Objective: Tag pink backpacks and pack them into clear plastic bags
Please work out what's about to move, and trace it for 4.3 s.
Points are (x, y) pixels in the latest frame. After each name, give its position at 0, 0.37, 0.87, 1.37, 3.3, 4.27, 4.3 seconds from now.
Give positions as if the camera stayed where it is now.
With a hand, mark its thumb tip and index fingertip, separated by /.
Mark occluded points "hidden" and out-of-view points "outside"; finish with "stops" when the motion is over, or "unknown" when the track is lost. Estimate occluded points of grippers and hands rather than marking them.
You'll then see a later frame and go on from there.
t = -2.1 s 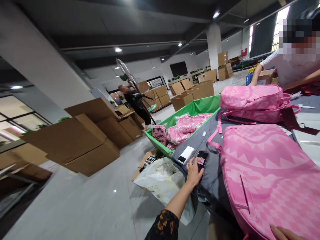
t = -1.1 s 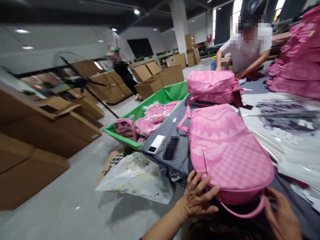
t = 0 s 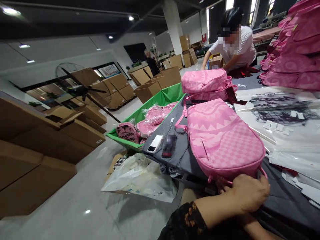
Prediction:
pink patterned backpack: (222, 137) (221, 140) (221, 138) (218, 139) (212, 137) stops
black hang tag with barcode: hidden hidden hidden hidden (244, 212) (232, 207) (234, 207)
left hand: (267, 190)/(258, 185) (228, 191)/(226, 190) (211, 186)/(217, 176) (218, 187)/(225, 181) (207, 174)/(209, 163) (244, 212)/(248, 199) (244, 212)/(248, 199)
right hand: (223, 191)/(224, 183) (225, 192)/(219, 194) (228, 191)/(219, 184) (230, 190)/(221, 185) (261, 205)/(255, 203) outside outside/(319, 222)

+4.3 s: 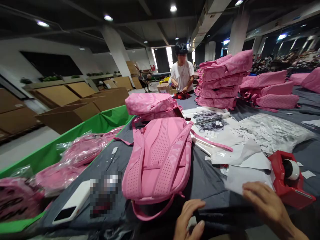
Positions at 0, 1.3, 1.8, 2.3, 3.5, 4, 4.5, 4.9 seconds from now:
black hang tag with barcode: (193, 225) hidden hidden outside (198, 222) (195, 220) (193, 218) (193, 220)
translucent white paper sleeve: (242, 180) hidden hidden hidden (186, 222) (190, 218) (194, 215) (195, 219)

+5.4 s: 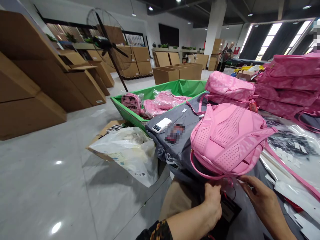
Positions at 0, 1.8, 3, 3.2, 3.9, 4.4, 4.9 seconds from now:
translucent white paper sleeve: (239, 210) (226, 195) (229, 208) (238, 211) (237, 227) (237, 225) (252, 232)
piece of clear tape: hidden hidden hidden hidden outside outside (245, 200)
left hand: (221, 183)/(216, 181) (223, 181)/(216, 181) (229, 183)/(230, 181) (229, 185)/(231, 181) (223, 187)/(223, 184) (222, 186)/(224, 184) (233, 187)/(230, 184)
right hand: (241, 182)/(238, 180) (229, 184)/(228, 181) (229, 182)/(228, 187) (231, 180)/(231, 189) outside outside (249, 203)/(249, 216)

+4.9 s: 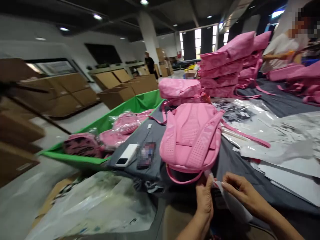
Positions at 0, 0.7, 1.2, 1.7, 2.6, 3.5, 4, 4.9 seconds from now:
pink patterned backpack: (191, 135) (191, 135) (191, 135) (191, 135) (191, 135) (197, 138) (199, 139) (198, 135)
translucent white paper sleeve: (234, 203) (227, 200) (225, 198) (226, 198) (211, 178) hidden hidden hidden
piece of clear tape: (220, 182) (209, 172) (206, 173) hidden hidden hidden hidden hidden
left hand: (211, 175)/(210, 172) (210, 176)/(208, 166) (210, 176)/(210, 170) (205, 173)/(205, 168) (206, 170)/(206, 169) unknown
right hand: (222, 183)/(228, 192) (209, 171)/(215, 176) (210, 171)/(213, 176) (211, 170)/(212, 173) unknown

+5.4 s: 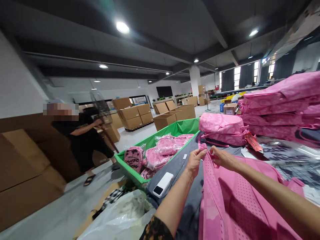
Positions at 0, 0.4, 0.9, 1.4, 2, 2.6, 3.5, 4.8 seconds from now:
pink patterned backpack: (245, 203) (249, 205) (249, 196) (245, 196) (256, 212) (246, 198) (243, 184) (245, 189)
left hand: (208, 150)/(208, 151) (228, 156)/(224, 161) (268, 181)/(273, 174) (273, 186)/(281, 188) (294, 184)/(299, 183) (263, 234)/outside (257, 171)/(258, 165) (307, 237)/(307, 239)

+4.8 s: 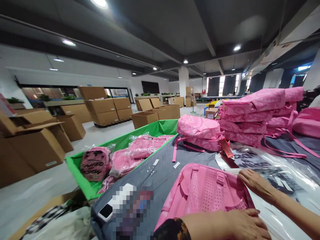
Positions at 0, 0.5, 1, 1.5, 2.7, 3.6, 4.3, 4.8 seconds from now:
pink patterned backpack: (210, 208) (207, 206) (208, 211) (205, 208) (210, 222) (208, 216) (210, 236) (214, 239)
right hand: (241, 176)/(238, 181) (194, 162)/(195, 165) (211, 172)/(211, 165) (215, 187)/(218, 176) (219, 182)/(215, 179) (207, 227)/(201, 210) (206, 215)/(200, 210) outside

